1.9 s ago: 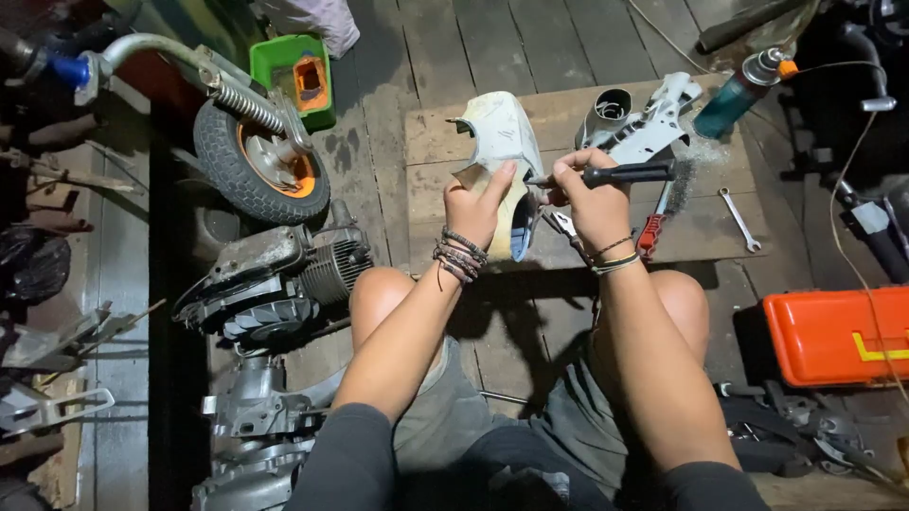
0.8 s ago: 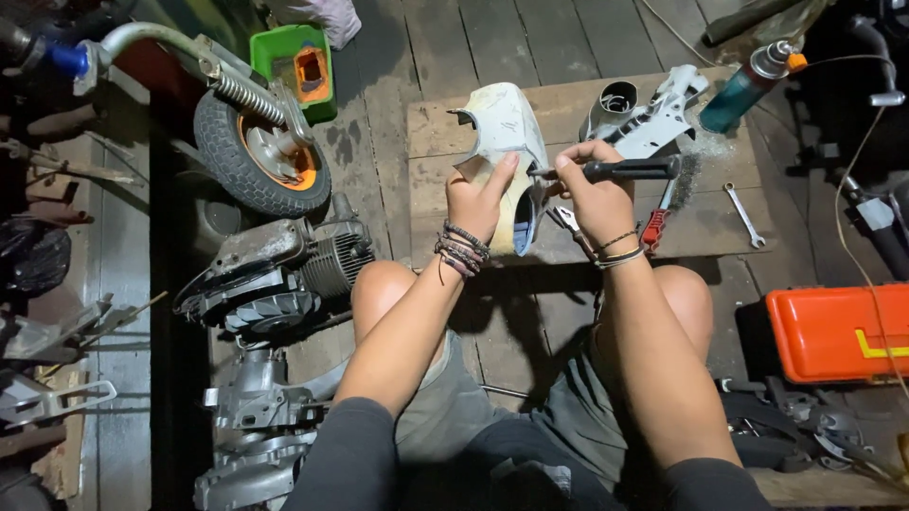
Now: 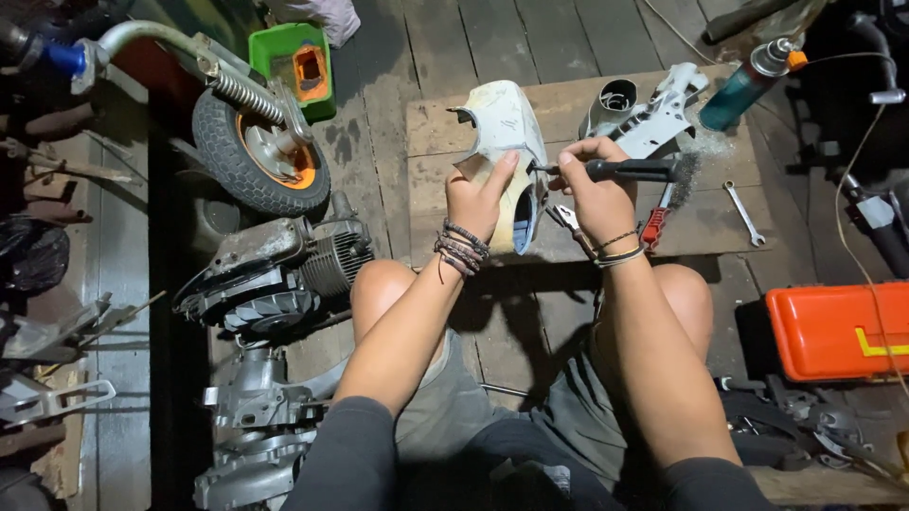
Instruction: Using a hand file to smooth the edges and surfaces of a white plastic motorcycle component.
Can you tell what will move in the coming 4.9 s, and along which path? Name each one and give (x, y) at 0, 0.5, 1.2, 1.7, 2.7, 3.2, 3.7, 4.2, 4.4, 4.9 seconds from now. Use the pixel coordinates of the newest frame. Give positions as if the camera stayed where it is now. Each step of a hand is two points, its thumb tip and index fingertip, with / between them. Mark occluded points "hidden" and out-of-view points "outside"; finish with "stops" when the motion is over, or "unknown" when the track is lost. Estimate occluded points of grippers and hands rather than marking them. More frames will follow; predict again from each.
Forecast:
black-handled hand file: (608, 170) (607, 170) (607, 177) (608, 176) (598, 184) stops

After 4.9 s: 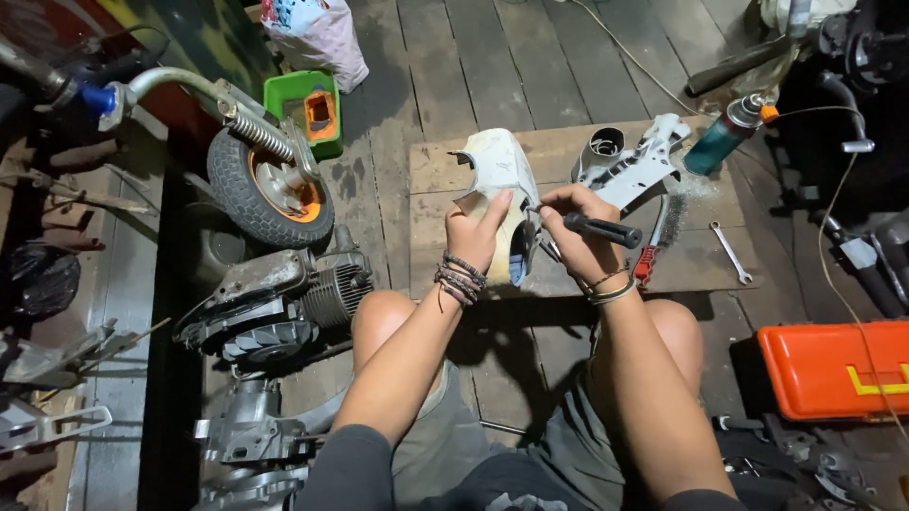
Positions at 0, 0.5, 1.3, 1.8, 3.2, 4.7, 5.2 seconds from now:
black-handled hand file: (588, 226) (590, 223) (590, 224) (592, 222) (601, 209) (585, 223) (589, 216)
right hand: (548, 205)/(544, 196) (547, 207)/(540, 198) (548, 207)/(542, 199) (549, 201)/(546, 196) (561, 183)/(558, 190) (542, 209)/(544, 199) (544, 205)/(545, 194)

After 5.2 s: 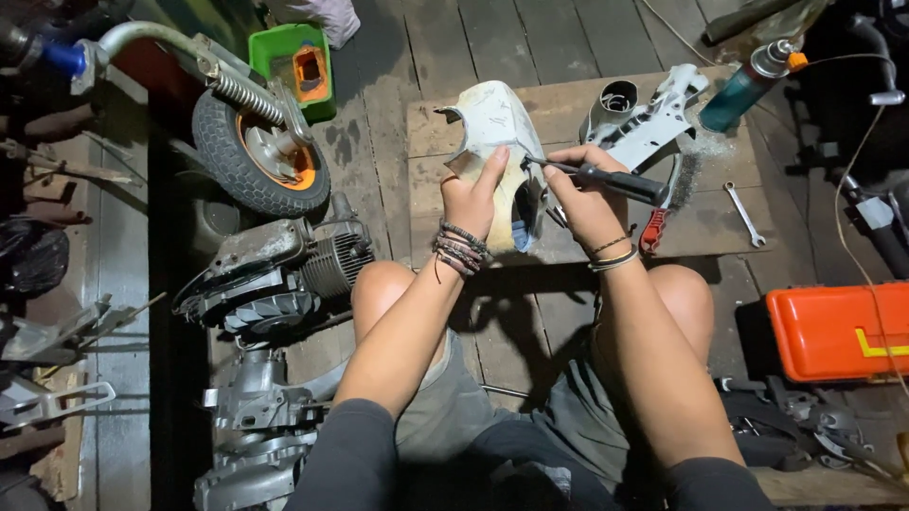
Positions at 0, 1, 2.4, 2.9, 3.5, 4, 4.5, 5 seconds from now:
left hand: (508, 141)/(496, 143) (511, 145)/(498, 143) (508, 143)/(496, 142) (509, 146)/(493, 139) (508, 144)/(491, 140) (506, 139)/(495, 143) (506, 140)/(496, 145) (495, 153)/(490, 162)

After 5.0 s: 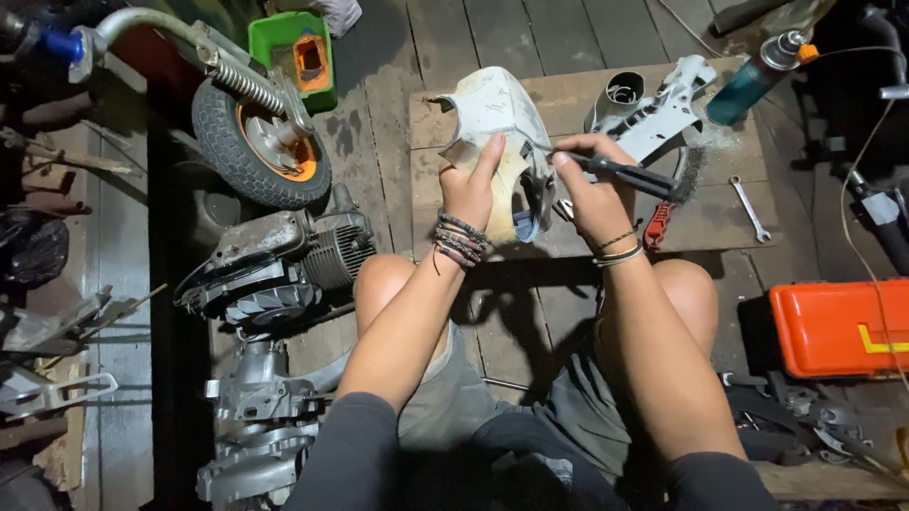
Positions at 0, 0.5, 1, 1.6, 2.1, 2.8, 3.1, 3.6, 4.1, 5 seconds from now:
white plastic scooter handlebar cover: (501, 141) (489, 116) (509, 106) (591, 133) (517, 212) (517, 183) (526, 177) (540, 152) (514, 134) (503, 140)
black-handled hand file: (614, 169) (639, 158) (655, 163) (734, 143) (587, 171) (629, 146) (636, 144) (681, 131) (673, 165) (601, 191)
left hand: (499, 145)/(494, 154) (444, 115)/(468, 139) (435, 117)/(476, 127) (511, 234)/(517, 242) (518, 217)/(493, 147) (502, 154)/(468, 142) (497, 141)/(475, 144) (503, 158)/(495, 140) (498, 158)/(487, 140) (494, 144)/(479, 145)
right hand: (557, 152)/(558, 143) (628, 131)/(629, 127) (635, 133)/(622, 131) (711, 101)/(714, 86) (548, 157)/(546, 133) (603, 125)/(601, 121) (609, 115)/(601, 120) (652, 102)/(629, 126) (627, 125)/(611, 126) (566, 161)/(569, 161)

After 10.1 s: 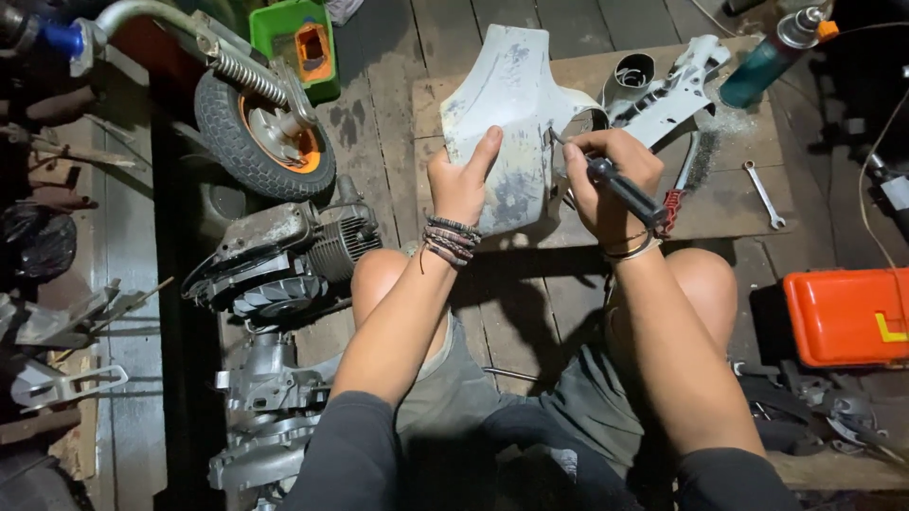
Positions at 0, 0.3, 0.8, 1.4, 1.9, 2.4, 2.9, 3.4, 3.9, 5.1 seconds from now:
black-handled hand file: (611, 176) (604, 179) (608, 181) (616, 174) (617, 177) (619, 177) (627, 171) (634, 176) (640, 182) (628, 182)
left hand: (497, 135)/(489, 142) (498, 133)/(489, 141) (500, 129)/(493, 135) (491, 132)/(484, 138) (488, 134)/(481, 140) (490, 134)/(484, 140) (492, 126)/(485, 130) (488, 120)/(480, 121) (483, 125)/(480, 123) (489, 121)/(485, 134)
right hand: (573, 140)/(568, 146) (568, 143)/(567, 151) (572, 143)/(572, 152) (578, 142)/(574, 148) (575, 145)/(571, 151) (578, 147)/(574, 152) (578, 139)/(579, 147) (578, 143)/(582, 152) (583, 151)/(588, 160) (576, 150)/(578, 157)

